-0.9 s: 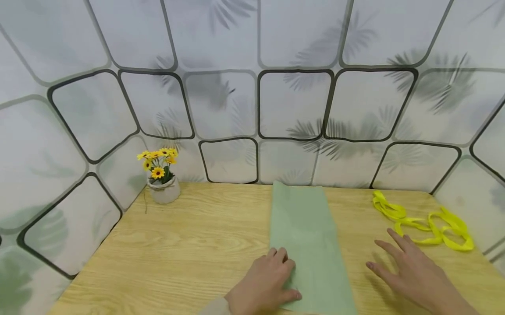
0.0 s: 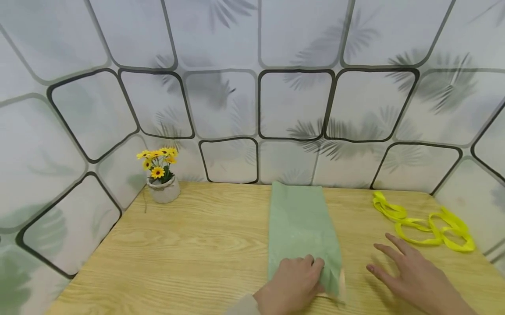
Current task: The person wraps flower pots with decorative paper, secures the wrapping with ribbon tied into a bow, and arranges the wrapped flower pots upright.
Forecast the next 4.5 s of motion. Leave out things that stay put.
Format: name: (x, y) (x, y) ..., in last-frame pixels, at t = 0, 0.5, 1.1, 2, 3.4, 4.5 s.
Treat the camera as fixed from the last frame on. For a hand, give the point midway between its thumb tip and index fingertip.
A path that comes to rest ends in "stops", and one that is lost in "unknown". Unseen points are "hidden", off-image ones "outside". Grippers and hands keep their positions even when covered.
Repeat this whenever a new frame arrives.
left hand: (319, 283) (319, 276) (319, 266) (316, 257) (273, 248) (263, 248)
right hand: (369, 256) (356, 264) (344, 274) (336, 288) (336, 282) (353, 291)

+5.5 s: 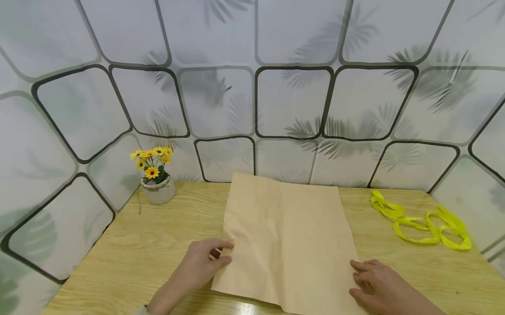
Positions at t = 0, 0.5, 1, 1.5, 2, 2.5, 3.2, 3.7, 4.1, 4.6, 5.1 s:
left hand: (235, 254) (224, 261) (223, 263) (224, 265) (187, 207) (149, 183) (153, 178) stops

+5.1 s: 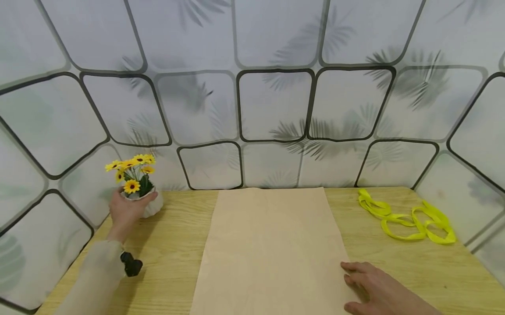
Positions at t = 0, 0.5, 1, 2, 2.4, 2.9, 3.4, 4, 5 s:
white pot of yellow flowers: (140, 192) (152, 198) (170, 203) (204, 211) (217, 214) (231, 217) (251, 217) (271, 215) (290, 216)
left hand: (138, 189) (154, 192) (170, 199) (206, 207) (221, 210) (235, 213) (253, 214) (271, 211) (291, 211)

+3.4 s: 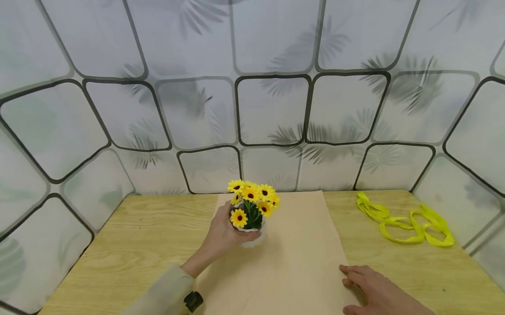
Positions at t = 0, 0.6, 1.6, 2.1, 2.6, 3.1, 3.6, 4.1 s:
white pot of yellow flowers: (250, 220) (269, 218) (288, 219) (290, 223) stops
left hand: (251, 217) (270, 213) (289, 213) (290, 219) (273, 230) (257, 254) stops
right hand: (340, 292) (339, 291) (339, 287) (339, 287) (338, 287) (329, 262) (298, 225) (289, 225)

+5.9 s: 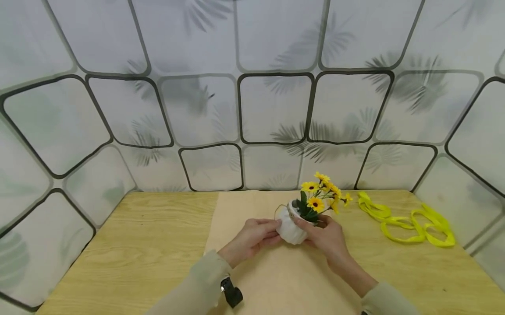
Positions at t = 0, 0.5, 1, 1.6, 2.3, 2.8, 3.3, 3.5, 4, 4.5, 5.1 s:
white pot of yellow flowers: (301, 220) (302, 218) (303, 218) (306, 220) (309, 224) (311, 225) (311, 225) (310, 225) (304, 224) stops
left hand: (282, 222) (282, 221) (284, 215) (289, 213) (290, 214) (292, 213) (292, 214) (293, 214) (292, 213) (291, 214) (217, 221)
right hand: (305, 217) (305, 216) (305, 218) (309, 219) (311, 222) (313, 233) (324, 231) (318, 224) (304, 224) stops

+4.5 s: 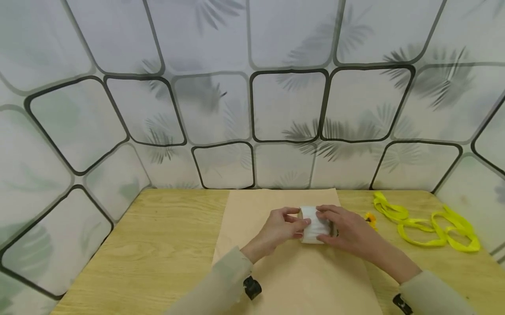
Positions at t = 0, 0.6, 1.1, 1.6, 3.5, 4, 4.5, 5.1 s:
green and peach wrapping paper: (286, 257) (286, 257) (285, 251) (285, 249) hidden hidden (301, 250) (324, 244)
white pot of yellow flowers: (316, 225) (314, 225) (314, 225) (316, 225) (316, 225) (317, 224) (320, 224) (345, 223)
left hand: (303, 214) (229, 219) (223, 217) (228, 222) unknown

